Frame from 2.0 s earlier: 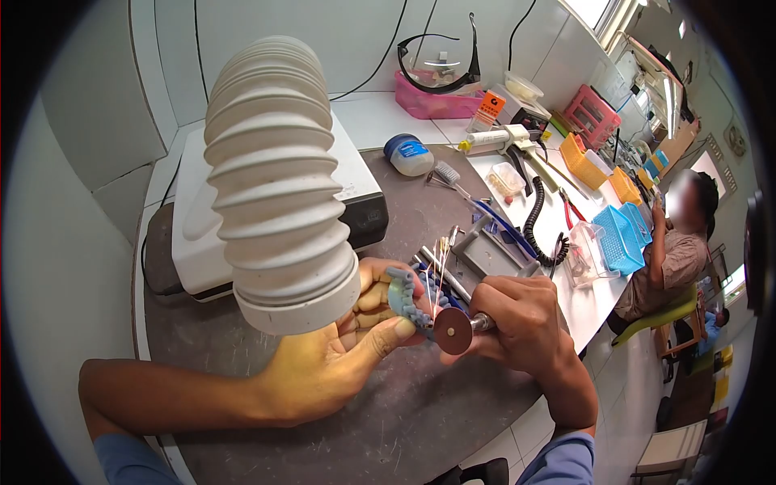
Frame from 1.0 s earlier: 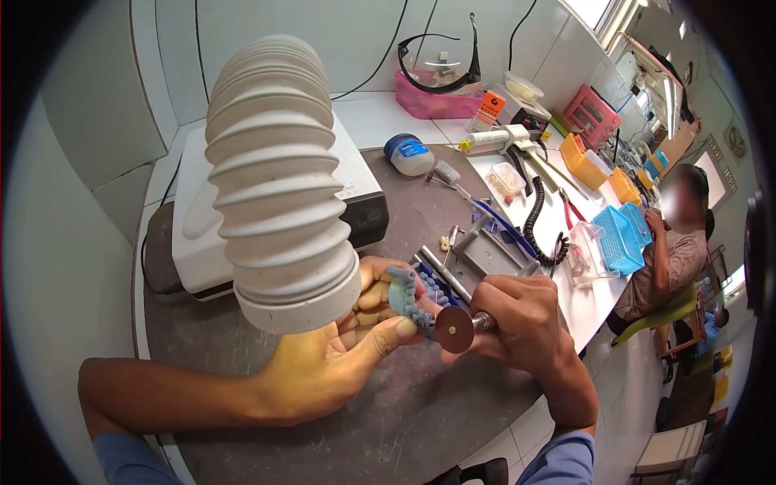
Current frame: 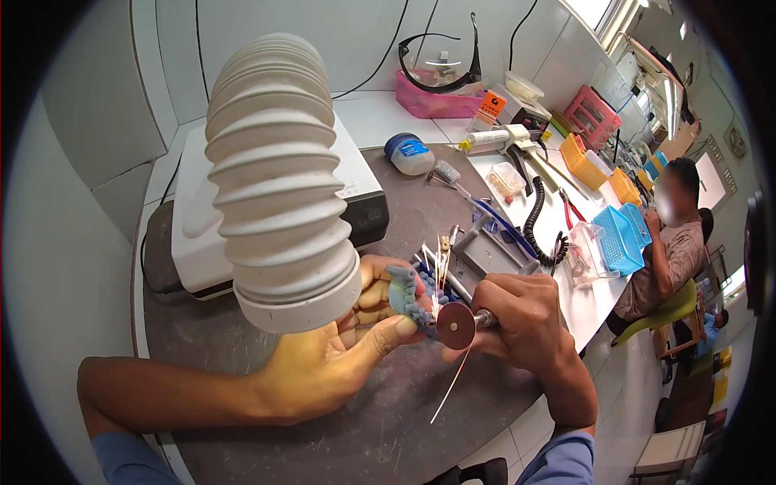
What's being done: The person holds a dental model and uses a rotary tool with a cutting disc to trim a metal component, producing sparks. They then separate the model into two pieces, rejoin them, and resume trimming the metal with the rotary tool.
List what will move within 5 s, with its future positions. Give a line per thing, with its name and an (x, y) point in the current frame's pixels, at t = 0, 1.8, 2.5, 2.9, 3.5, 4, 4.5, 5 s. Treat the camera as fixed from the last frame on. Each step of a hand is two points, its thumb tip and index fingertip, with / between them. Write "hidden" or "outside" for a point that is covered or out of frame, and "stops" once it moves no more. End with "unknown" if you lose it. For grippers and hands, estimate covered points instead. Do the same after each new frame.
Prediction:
blue dental arch model with metal post: (409, 302) (410, 304) (409, 304) (411, 304) (410, 293) (412, 311) (421, 315) (409, 300)
rotary tool with brown cutting disc: (480, 320) (479, 324) (480, 321) (478, 325) (497, 301) (502, 321) (512, 278) (507, 296)
left hand: (412, 320)/(413, 276) (416, 325)/(416, 277) (417, 324)/(415, 278) (416, 326)/(415, 279) (406, 314)/(389, 276) (419, 334)/(391, 302) (417, 336)/(406, 304) (405, 318)/(400, 280)
right hand: (441, 356)/(489, 318) (441, 359)/(489, 318) (441, 359)/(489, 318) (442, 360)/(488, 320) (449, 326)/(500, 306) (455, 323)/(468, 286) (481, 287)/(489, 277) (459, 311)/(502, 297)

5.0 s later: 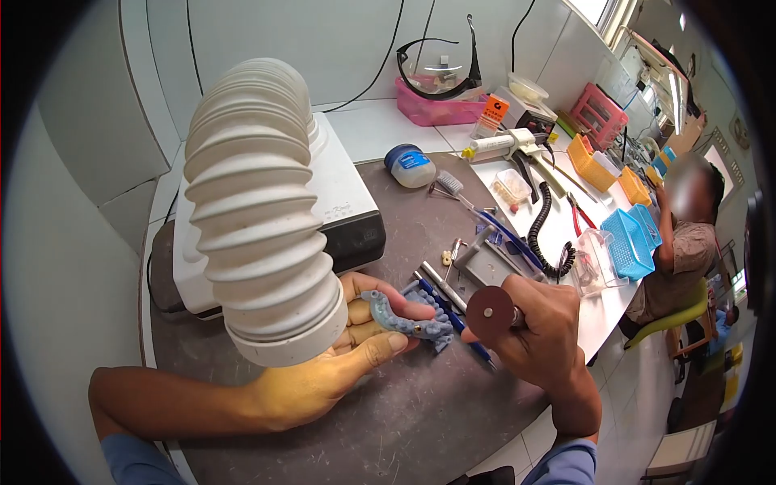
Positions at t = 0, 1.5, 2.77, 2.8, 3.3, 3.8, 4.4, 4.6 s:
blue dental arch model with metal post: (404, 323) (399, 347) stops
rotary tool with brown cutting disc: (507, 315) (472, 330) stops
left hand: (400, 340)/(396, 303) (410, 369)/(396, 338) (409, 369)/(397, 335) (409, 369)/(398, 336) (411, 373)/(395, 340) stops
right hand: (457, 330)/(502, 316) (443, 341)/(485, 326) stops

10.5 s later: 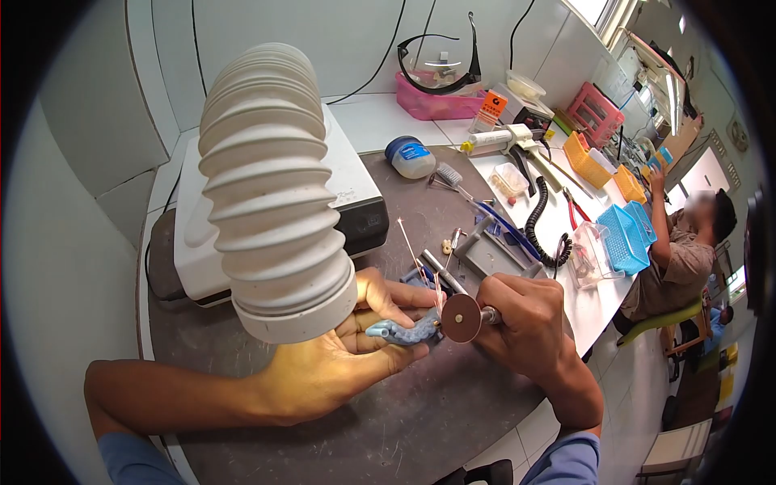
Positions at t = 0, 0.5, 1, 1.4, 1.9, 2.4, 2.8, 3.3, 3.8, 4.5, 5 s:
blue dental arch model with metal post: (406, 332) (407, 333) (407, 332) (408, 325) (408, 310) (410, 305) (405, 298) (423, 314) (434, 311) (435, 317) (430, 317)
rotary tool with brown cutting disc: (484, 316) (483, 319) (483, 317) (489, 315) (494, 313) (511, 303) (510, 318) (489, 328) (517, 314) (520, 320) (504, 325)
left hand: (415, 357)/(408, 320) (416, 358)/(406, 320) (416, 357)/(407, 320) (420, 349)/(402, 315) (415, 339)/(397, 306) (413, 327)/(408, 288) (404, 299)/(414, 264) (407, 294)/(426, 294) (402, 291)/(416, 298) (398, 288)/(416, 301) (412, 311)/(418, 291)
right hand: (446, 331)/(490, 312) (446, 331)/(490, 314) (445, 331)/(489, 313) (447, 331)/(492, 313) (450, 331)/(495, 308) (455, 317)/(508, 307) (458, 325)/(488, 289) (466, 320)/(450, 281) (461, 319)/(470, 276) (464, 323)/(469, 278) (466, 317)/(460, 276)

